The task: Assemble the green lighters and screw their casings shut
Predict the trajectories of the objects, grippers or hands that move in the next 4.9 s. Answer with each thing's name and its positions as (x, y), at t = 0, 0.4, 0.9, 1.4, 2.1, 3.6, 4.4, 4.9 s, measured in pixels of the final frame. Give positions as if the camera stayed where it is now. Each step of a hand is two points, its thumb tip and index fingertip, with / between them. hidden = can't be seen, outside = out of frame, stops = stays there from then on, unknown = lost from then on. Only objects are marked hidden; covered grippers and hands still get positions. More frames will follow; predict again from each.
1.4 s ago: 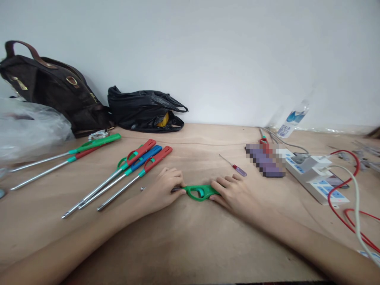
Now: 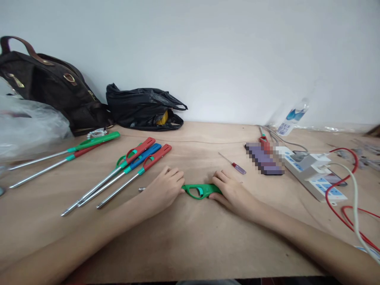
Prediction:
green long-neck lighter: (190, 189) (190, 187) (191, 188) (197, 188) (203, 182) (200, 188) (195, 181) (184, 188)
left hand: (184, 186)/(179, 189) (185, 185)/(183, 187) (187, 185)/(187, 189) (196, 185)/(191, 188) (177, 179)/(172, 183) (199, 189)/(187, 191) (199, 186)/(205, 180) (206, 189)/(208, 192)
right hand: (210, 194)/(209, 189) (210, 195)/(209, 190) (208, 192)/(213, 194) (204, 189)/(201, 192) (201, 190)/(209, 185) (204, 187)/(205, 190) (216, 182)/(215, 184) (247, 179)/(244, 183)

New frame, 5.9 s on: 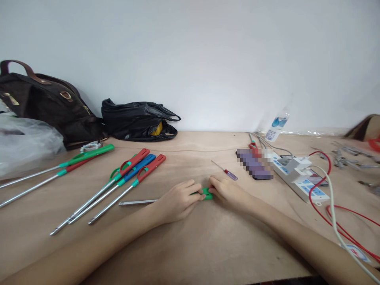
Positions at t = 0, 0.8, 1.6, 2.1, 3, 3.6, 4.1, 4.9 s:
small red and purple screwdriver: (226, 172) (226, 170) (214, 171) (213, 172) (213, 174) (213, 178) stops
right hand: (211, 189)/(212, 193) (223, 172)/(229, 172) (219, 161)/(219, 161) (215, 164)/(215, 164) (213, 168)/(216, 169) (207, 172)/(212, 174) (206, 172)/(211, 172) (211, 173)/(214, 173)

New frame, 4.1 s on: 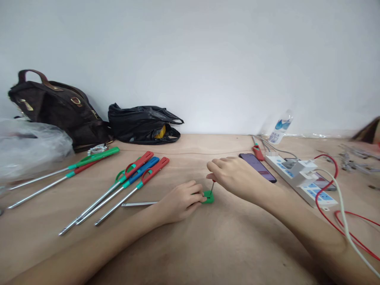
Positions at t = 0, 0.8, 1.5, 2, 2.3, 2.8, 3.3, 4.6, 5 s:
right hand: (209, 174)/(215, 175) (215, 176)/(218, 176) (216, 172)/(219, 175) (216, 178)/(215, 180) (212, 171)/(219, 171) (215, 171)/(219, 175) (217, 178)/(211, 178) (209, 171)/(213, 173) (215, 176)/(214, 179)

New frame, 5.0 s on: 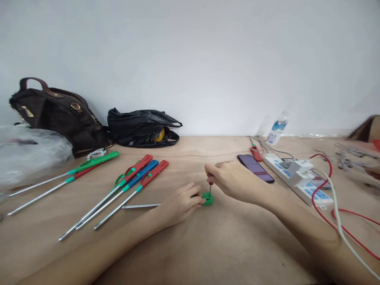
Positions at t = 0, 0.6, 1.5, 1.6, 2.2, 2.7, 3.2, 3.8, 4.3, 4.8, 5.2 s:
green long-neck lighter: (179, 203) (179, 204) (169, 182) (159, 183) (155, 181) (152, 182) (152, 182) (163, 185) (195, 175) stops
small red and purple screwdriver: (211, 182) (210, 181) (216, 161) (217, 160) (219, 158) (222, 164) stops
red long-neck lighter: (128, 177) (128, 177) (128, 177) (131, 174) (165, 162) (183, 168) (183, 171) (185, 171) (211, 157) (196, 164) (202, 157)
red long-neck lighter: (145, 182) (145, 182) (143, 182) (149, 179) (146, 176) (148, 175) (149, 175) (162, 171) (185, 166) (153, 172) (153, 169)
blue long-neck lighter: (134, 181) (134, 181) (134, 181) (149, 166) (142, 169) (142, 168) (142, 168) (143, 167) (180, 160) (189, 157) (189, 157)
green long-neck lighter: (120, 180) (120, 180) (120, 180) (121, 181) (131, 165) (131, 162) (143, 152) (157, 181) (190, 172) (190, 172) (187, 173)
left hand: (201, 203)/(202, 206) (201, 204)/(202, 206) (178, 182)/(172, 163) (172, 182)/(163, 159) (186, 175)/(186, 161) (177, 163)/(176, 152) (153, 149)/(155, 148) (163, 192)/(164, 164) (199, 183)/(195, 157) (195, 180)/(193, 160) (150, 167)/(151, 165)
right hand: (213, 179)/(212, 181) (204, 176)/(215, 178) (214, 150)/(226, 163) (215, 149)/(226, 162) (218, 147)/(225, 157) (224, 158)/(225, 163) (203, 174)/(196, 169) (203, 173)/(198, 169) (229, 156)/(221, 153) (213, 167)/(203, 162) (222, 160)/(216, 157)

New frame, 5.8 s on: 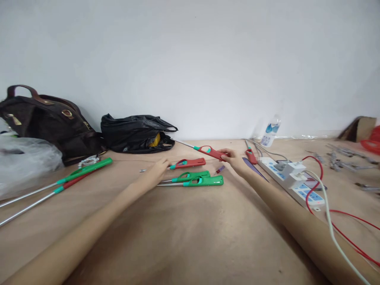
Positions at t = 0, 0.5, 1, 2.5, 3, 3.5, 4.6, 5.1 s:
green long-neck lighter: (192, 183) (192, 183) (191, 182) (188, 190) (186, 193) (183, 202) (182, 202) (179, 204)
small red and purple screwdriver: (218, 171) (220, 170) (221, 169) hidden (229, 173) (229, 173) (219, 177) (216, 181)
red long-neck lighter: (203, 150) (186, 171) (189, 171) (186, 174) (182, 176) stops
red long-neck lighter: (180, 165) (186, 167) (189, 166) (187, 169) stops
left hand: (168, 166)/(172, 168) (173, 176)/(174, 174) (195, 185)/(194, 168) (186, 195)/(187, 172) (178, 195)/(185, 191) (186, 210)/(189, 193) (198, 243)/(210, 212) (199, 239)/(210, 211)
right hand: (220, 157)/(215, 153) (207, 168)/(201, 166) (223, 171)/(221, 171) (209, 172)/(206, 171) (212, 199)/(209, 190) (209, 190)/(210, 194) (219, 169)/(218, 171) (213, 182)/(217, 181)

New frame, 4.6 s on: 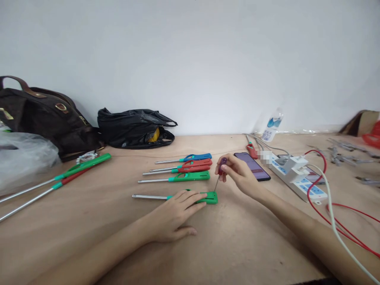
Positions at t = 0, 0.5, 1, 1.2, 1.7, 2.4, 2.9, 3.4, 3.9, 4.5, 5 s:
small red and purple screwdriver: (220, 172) (218, 176) (213, 180) (213, 179) (214, 179) (214, 180) (214, 180) (216, 181) stops
left hand: (199, 237)/(211, 207) (201, 233)/(212, 205) (204, 230)/(213, 204) stops
right hand: (221, 164)/(220, 165) (215, 177)/(219, 175) (214, 175)/(212, 177) (214, 172)/(211, 176) (216, 168)/(211, 175) (215, 171)/(212, 174) (216, 170)/(210, 175) (218, 170)/(216, 171) (218, 175)/(218, 173) (221, 166)/(215, 176) (217, 173)/(219, 173)

